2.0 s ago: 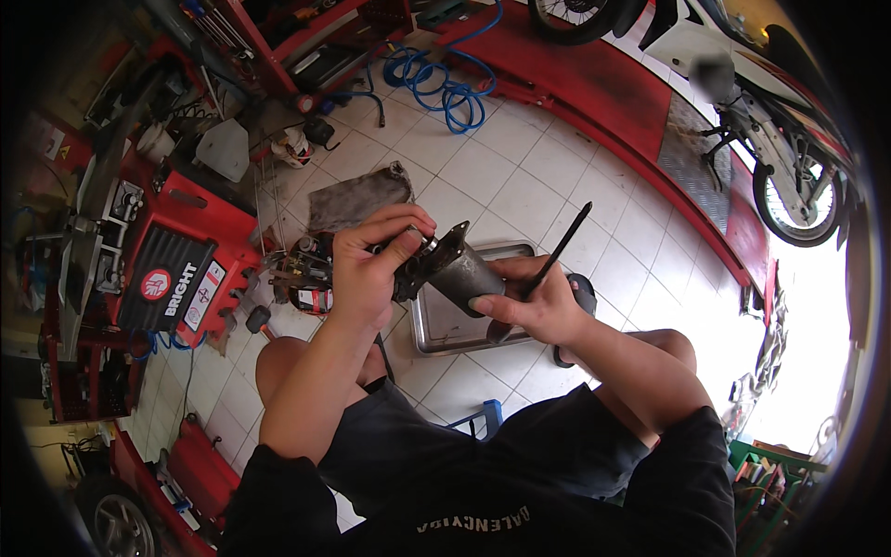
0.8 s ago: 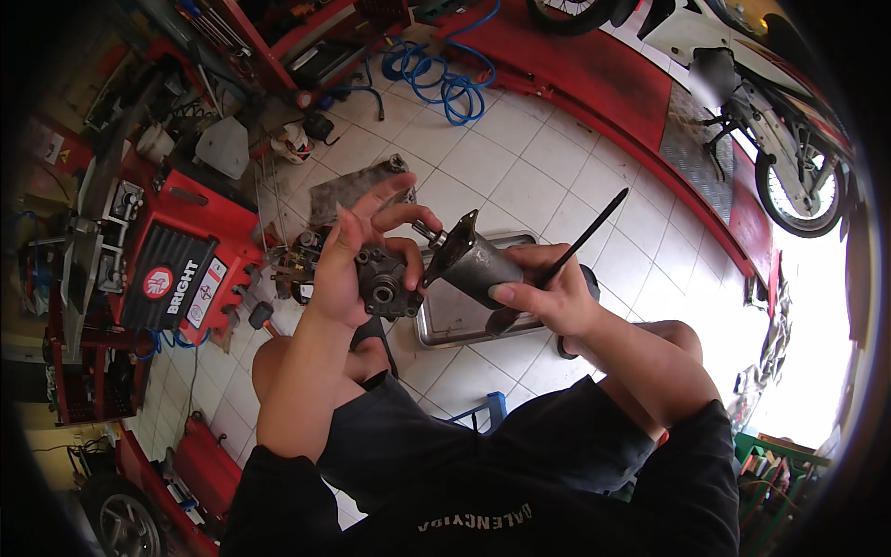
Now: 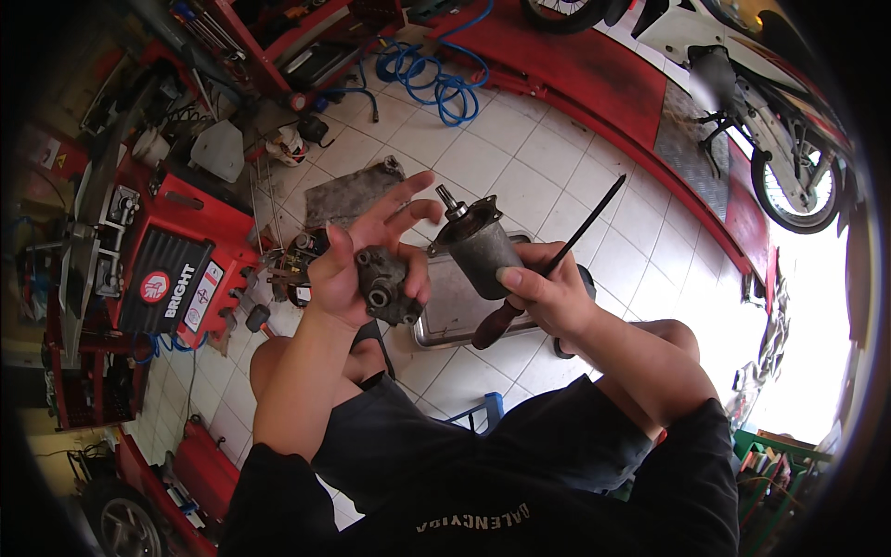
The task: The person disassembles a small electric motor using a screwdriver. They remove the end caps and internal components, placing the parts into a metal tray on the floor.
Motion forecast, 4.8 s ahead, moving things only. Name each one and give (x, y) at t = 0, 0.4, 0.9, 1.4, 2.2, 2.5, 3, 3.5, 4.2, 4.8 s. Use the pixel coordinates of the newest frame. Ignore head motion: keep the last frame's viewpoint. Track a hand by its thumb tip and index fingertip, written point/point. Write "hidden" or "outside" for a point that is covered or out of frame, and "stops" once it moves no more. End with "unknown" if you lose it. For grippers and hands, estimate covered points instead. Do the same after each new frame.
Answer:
long screwdriver with dark red handle: (550, 267) (554, 267) (555, 268) (551, 270) (548, 292) (546, 292) (562, 309) (561, 302) (513, 349) (501, 347)
cylindrical metal motor housing: (483, 253) (489, 252) (491, 251) (487, 256) (513, 329) (515, 324) (492, 335) (467, 314) (458, 297) (461, 293)
cast metal motor end cap: (386, 285) (384, 282) (379, 281) (380, 284) (384, 320) (381, 318) (386, 319) hidden hidden hidden
motor armature with shaft: (457, 212) (465, 208) (465, 205) (461, 206) (484, 282) (479, 271) (479, 320) (457, 306) (456, 296) (460, 291)
left hand: (312, 226)/(429, 182) (310, 226)/(424, 183) (299, 218)/(415, 181) (313, 223)/(422, 188) (358, 358)/(459, 283) (355, 359)/(459, 280) (380, 369)/(454, 297) (476, 393)/(491, 270) (451, 315)/(452, 259) (451, 309)/(454, 256)
right hand: (503, 271)/(484, 273) (509, 269)/(496, 279) (509, 271)/(496, 280) (510, 273)/(488, 276) (555, 336)/(492, 345) (564, 330)/(485, 324) (514, 376)/(490, 340) (488, 349)/(482, 296) (481, 327)/(509, 313) (486, 310)/(506, 312)

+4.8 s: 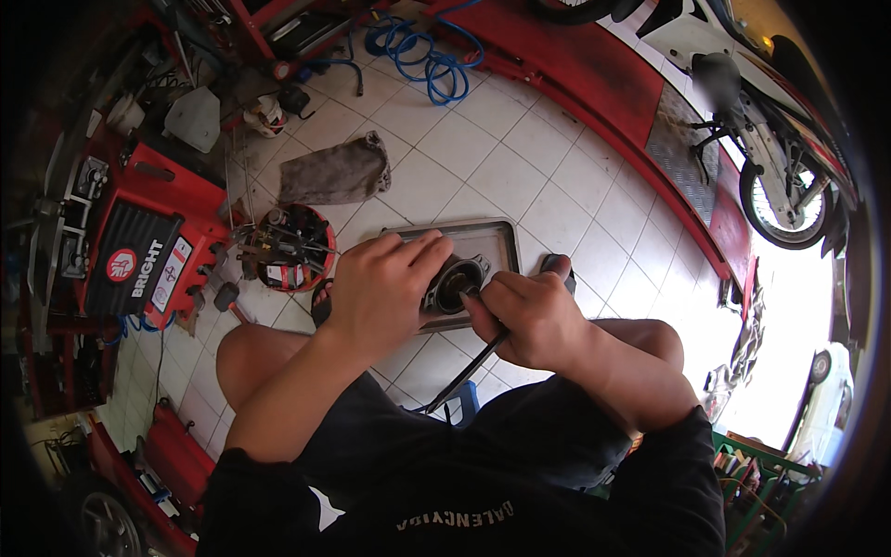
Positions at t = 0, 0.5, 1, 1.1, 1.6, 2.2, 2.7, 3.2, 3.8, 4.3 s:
long screwdriver with dark red handle: (491, 347) (515, 343) (521, 239) (497, 247) (477, 278) (461, 303) (466, 236) (505, 241) (485, 236) (467, 241)
cylindrical metal motor housing: (448, 284) (444, 256) (357, 225) (367, 217) (374, 187) (379, 210) (379, 200) (440, 228) (473, 245) (465, 270)
motor armature with shaft: (459, 290) (464, 268) (508, 249) (490, 256) hidden hidden (422, 270) stops
left hand: (436, 300)/(444, 244) (428, 273)/(438, 223) (371, 250)/(350, 222) (385, 244)/(363, 224) (390, 213)/(361, 194) (387, 232)/(361, 213) (403, 197)/(394, 202) (446, 249)/(445, 184) (429, 241)/(400, 183) (408, 231)/(391, 185)
right hand: (476, 305)/(499, 309) (495, 292)/(521, 302) (523, 247)/(532, 252) (497, 252)/(507, 256) (408, 269)/(418, 273) (434, 260)/(443, 275) (440, 232)/(436, 223) (434, 248)/(451, 188) (457, 251)/(472, 245) (452, 269)/(475, 258)

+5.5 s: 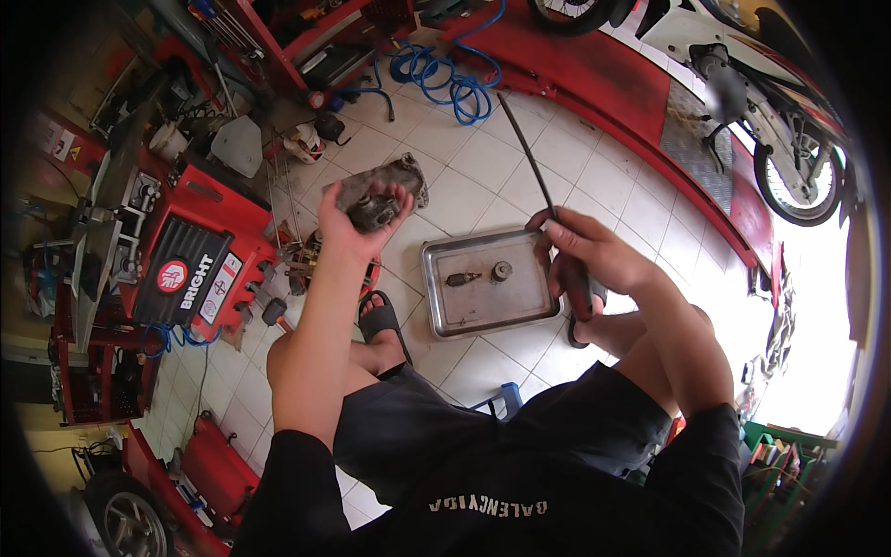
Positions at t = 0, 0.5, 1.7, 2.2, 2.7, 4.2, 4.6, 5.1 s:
long screwdriver with dark red handle: (551, 212) (519, 264) (503, 303) (506, 304) (495, 274) (491, 368) (491, 360) (501, 366)
cast metal motor end cap: (373, 210) (444, 218) (414, 206) (416, 209) (405, 201) (469, 239) stops
left hand: (350, 180)/(380, 187) (422, 201)/(438, 206) (390, 186)/(411, 184) (396, 185)/(405, 186) (382, 178)/(393, 180) (454, 205)/(474, 215) stops
right hand: (546, 224)/(531, 237) (532, 265)/(505, 303) (509, 301)/(508, 337) (508, 302)/(510, 326) (508, 287)/(508, 294) (490, 375)/(493, 368) (488, 368)/(484, 360) (501, 367)/(486, 354)

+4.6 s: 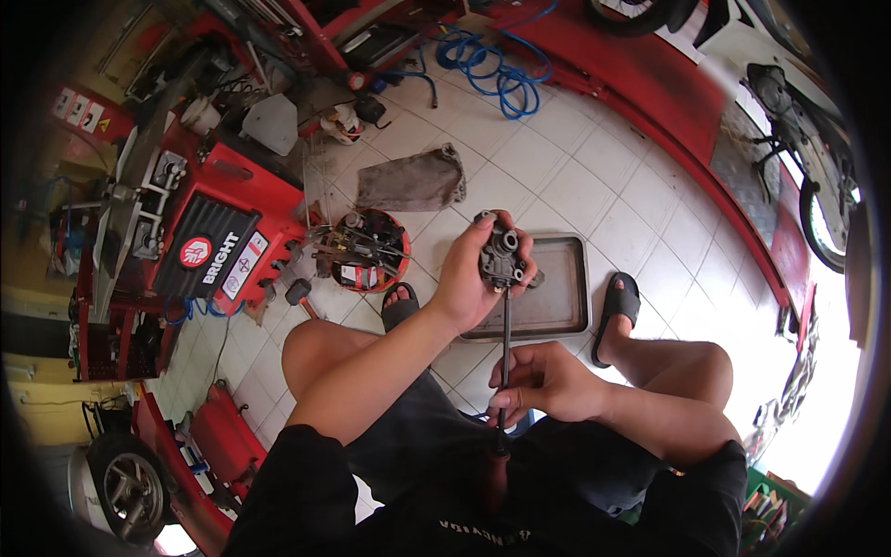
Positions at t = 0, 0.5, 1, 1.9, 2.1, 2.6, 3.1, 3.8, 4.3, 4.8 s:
long screwdriver with dark red handle: (504, 390) (514, 396) (509, 382) (502, 403) (502, 404) (505, 399) (501, 400) (657, 273) (584, 377) (582, 490)
cast metal motor end cap: (501, 256) (507, 259) (502, 250) (492, 260) (491, 259) (491, 254) (493, 252) (429, 224) (344, 192) (325, 201)
left hand: (489, 219)/(513, 232) (492, 216)/(515, 231) (485, 208)/(510, 223) (467, 220)/(499, 230) (468, 218)/(496, 229) (468, 218)/(499, 229) (473, 217)/(501, 229) (408, 198)/(439, 203) (328, 178)/(351, 173) (309, 187)/(333, 183)
right hand: (499, 399)/(497, 388) (513, 399)/(500, 381) (512, 393)/(494, 375) (494, 404)/(480, 397) (495, 404)/(485, 399) (496, 398)/(485, 392) (492, 399)/(482, 393) (663, 225)/(640, 227) (544, 378)/(552, 355) (457, 449)/(455, 423)

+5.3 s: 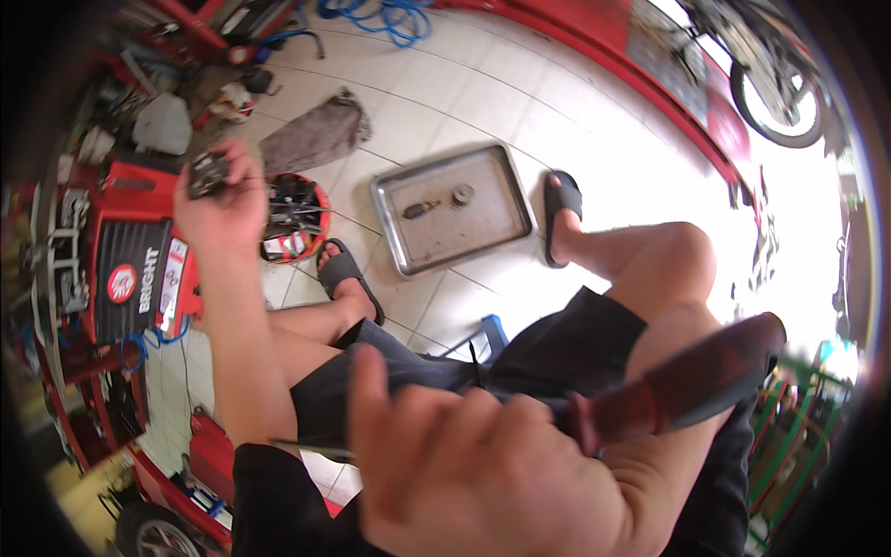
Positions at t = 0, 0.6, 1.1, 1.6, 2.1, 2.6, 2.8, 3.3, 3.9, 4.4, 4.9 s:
long screwdriver with dark red handle: (571, 421) (549, 244) (534, 219) (567, 200) (543, 161) (507, 178) (506, 180) (457, 200) (461, 231) (457, 235) (467, 247)
cast metal motor end cap: (209, 174) (57, 257) (23, 306) (27, 286) (331, 135) (350, 135) (350, 137) (319, 121) (386, 119) (380, 123) (386, 130)
left hand: (188, 165)/(209, 150) (35, 261)/(43, 233) (21, 300)/(24, 291) (16, 285)/(19, 272) (301, 99)/(328, 101) (322, 111)/(341, 118) (323, 115)/(342, 121) (285, 110)/(315, 100) (358, 98)/(378, 90) (350, 104)/(373, 93) (383, 112)/(388, 108)
right hand: (417, 417)/(391, 386) (551, 257)/(567, 251) (560, 249)/(555, 236) (601, 233)/(586, 216) (520, 161)/(530, 177) (488, 178)/(508, 189) (486, 180)/(506, 191) (436, 168)/(419, 203) (445, 212)/(434, 255) (443, 216)/(438, 259) (456, 253)/(450, 273)

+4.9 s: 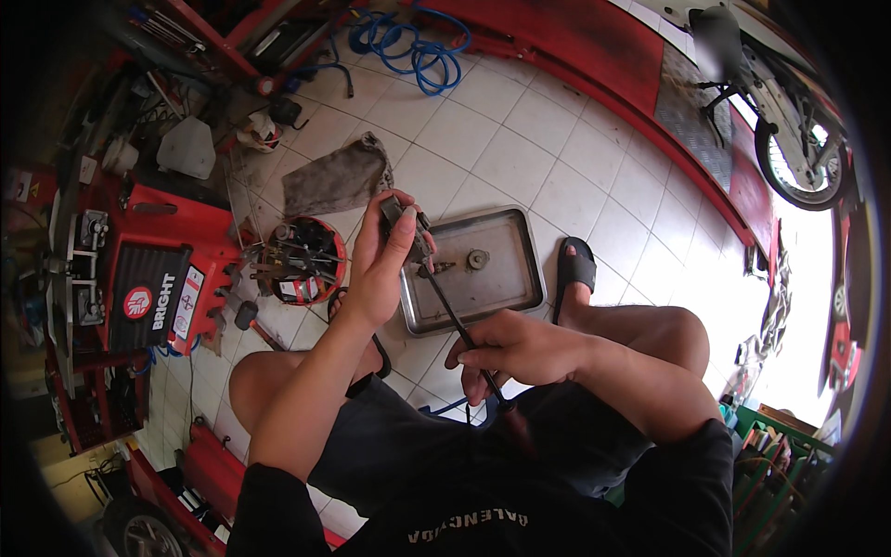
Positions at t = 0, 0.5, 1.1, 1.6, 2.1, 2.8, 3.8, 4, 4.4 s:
long screwdriver with dark red handle: (473, 351) (481, 341) (465, 375) (466, 385) (461, 390) (455, 387) (455, 388) (467, 316) (493, 288)
cast metal motor end cap: (408, 230) (407, 236) (419, 245) (421, 246) (426, 251) (421, 258) (424, 257) (423, 258) (440, 271)
left hand: (406, 214)/(412, 202) (404, 220)/(409, 206) (418, 229)/(424, 216) (419, 227)/(429, 220) (415, 227)/(429, 222) (400, 225)/(426, 227) (392, 225)/(428, 234) (392, 228)/(427, 235) (407, 244)/(441, 253)
right hand: (462, 358)/(455, 371) (471, 348)/(473, 354) (455, 392)/(474, 387) (451, 404)/(461, 383) (451, 407)/(444, 382) (442, 387)/(443, 393) (443, 378)/(442, 390) (466, 343)/(460, 333) (468, 297)/(460, 266)

